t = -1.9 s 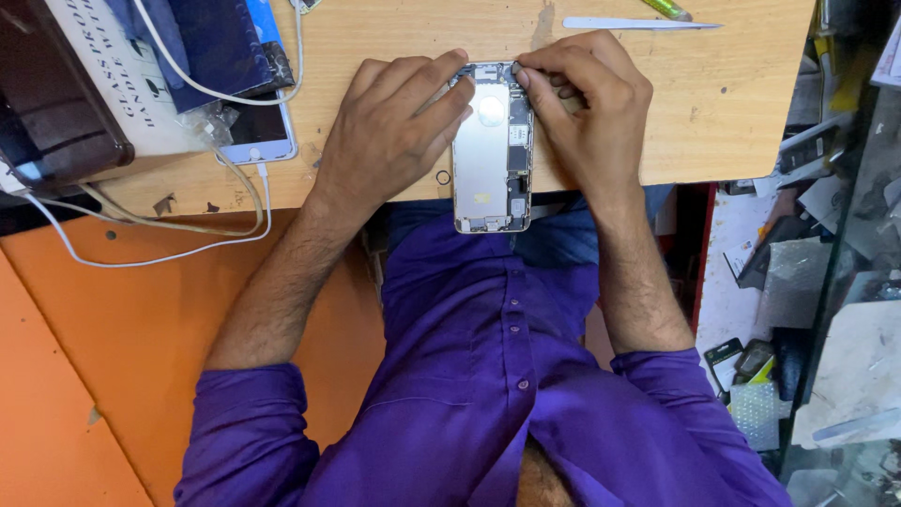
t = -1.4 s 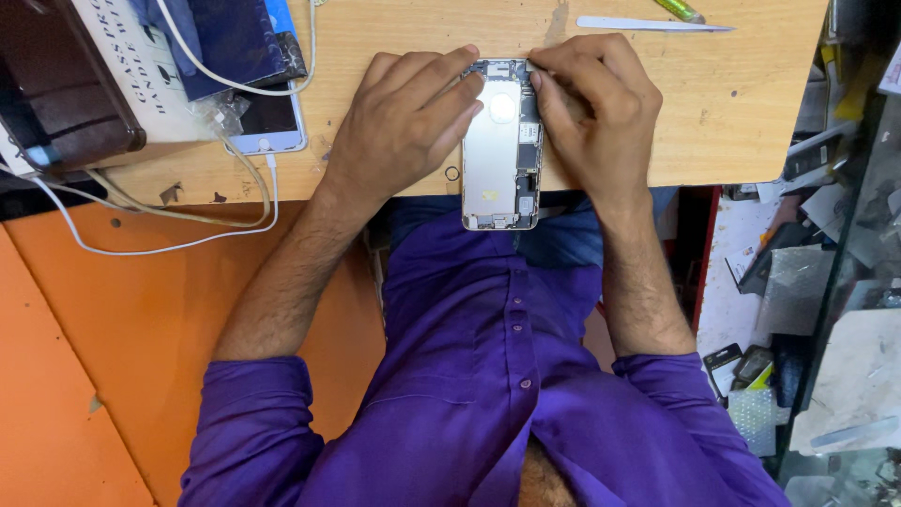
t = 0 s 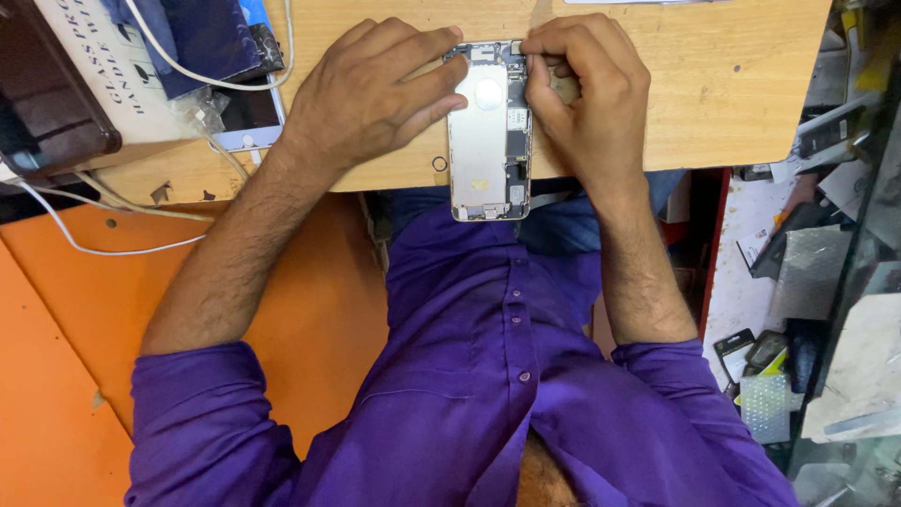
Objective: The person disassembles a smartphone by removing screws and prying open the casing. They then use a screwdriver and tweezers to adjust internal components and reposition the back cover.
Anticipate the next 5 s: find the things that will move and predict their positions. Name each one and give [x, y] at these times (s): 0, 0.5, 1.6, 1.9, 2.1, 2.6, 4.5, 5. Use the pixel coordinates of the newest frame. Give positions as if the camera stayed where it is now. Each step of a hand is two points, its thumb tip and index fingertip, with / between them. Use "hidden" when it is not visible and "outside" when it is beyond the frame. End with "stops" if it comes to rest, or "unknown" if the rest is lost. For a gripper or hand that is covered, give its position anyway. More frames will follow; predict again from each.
opened silver smartphone body: [489, 131] [487, 128] [504, 135] [506, 139] [506, 140] [505, 143] [494, 143] [498, 142]
left hand: [453, 107]/[448, 75] [444, 80]/[438, 41] [482, 85]/[483, 42] [479, 90]/[489, 54] [476, 92]/[489, 56] [477, 93]/[487, 63] [482, 87]/[468, 44] [481, 86]/[471, 48]
right hand: [539, 62]/[536, 53] [539, 60]/[541, 51] [563, 61]/[553, 38] [561, 73]/[553, 46] [563, 76]/[554, 56] [561, 79]/[552, 59] outside outside

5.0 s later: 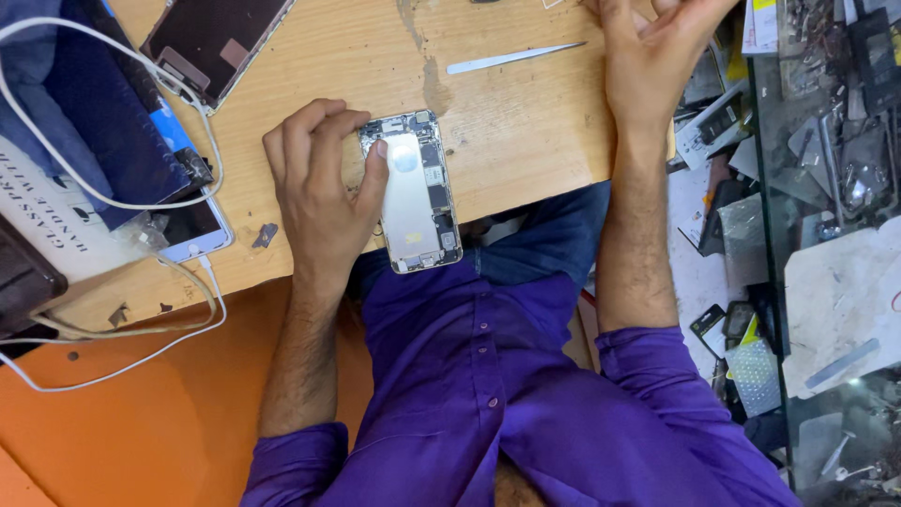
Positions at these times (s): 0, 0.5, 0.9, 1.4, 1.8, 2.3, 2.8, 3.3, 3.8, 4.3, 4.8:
green precision screwdriver: hidden hidden [479, 107] [473, 109] [468, 124] [493, 103] [444, 82] [441, 78] [434, 83] [413, 82] [394, 98]
left hand: [381, 148]/[361, 120] [382, 147]/[370, 131] [417, 172]/[388, 149] [406, 164]/[386, 158] [403, 163]/[385, 157] [409, 166]/[379, 129] [404, 157]/[385, 130] stops
right hand: outside [623, 23]/outside [446, 139]/[550, 65] [437, 142]/[535, 78] [437, 149]/[524, 99] [453, 124]/[549, 79] [430, 112]/[470, 45] [425, 108]/[459, 42] [422, 111]/[445, 46] [405, 98]/[420, 46] [394, 105]/[396, 76]

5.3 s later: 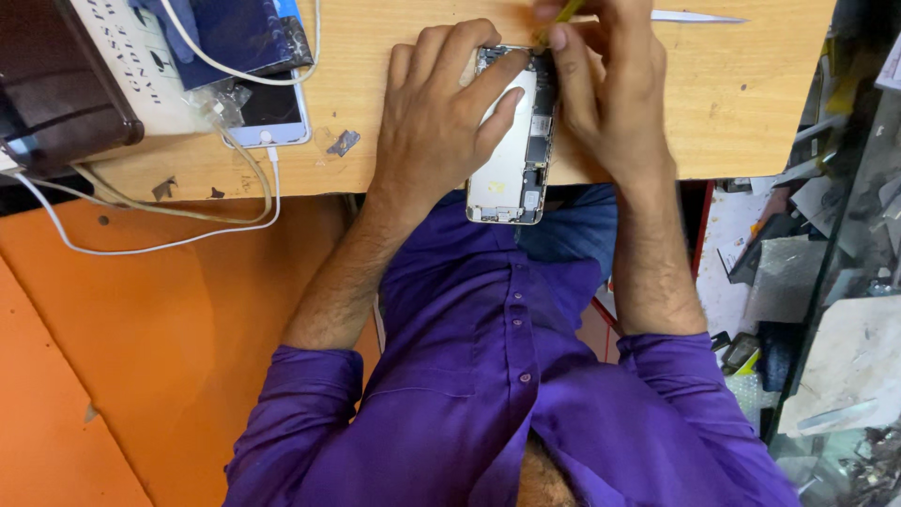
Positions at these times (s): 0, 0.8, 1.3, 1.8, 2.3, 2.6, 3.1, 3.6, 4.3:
opened silver smartphone body: [510, 135] [514, 134] [521, 129] [529, 128] [514, 124] stops
green precision screwdriver: [566, 13] [565, 22] [583, 33] [598, 43] [613, 52] [621, 61] [626, 67] [627, 74] [626, 104]
left hand: [513, 100]/[518, 55] [516, 91]/[525, 51] [516, 85]/[513, 47] [519, 84]/[516, 46] [531, 107]/[516, 79] [529, 108]/[516, 95] [527, 105]/[514, 95] [527, 101]/[515, 93] [533, 193]/[531, 137]

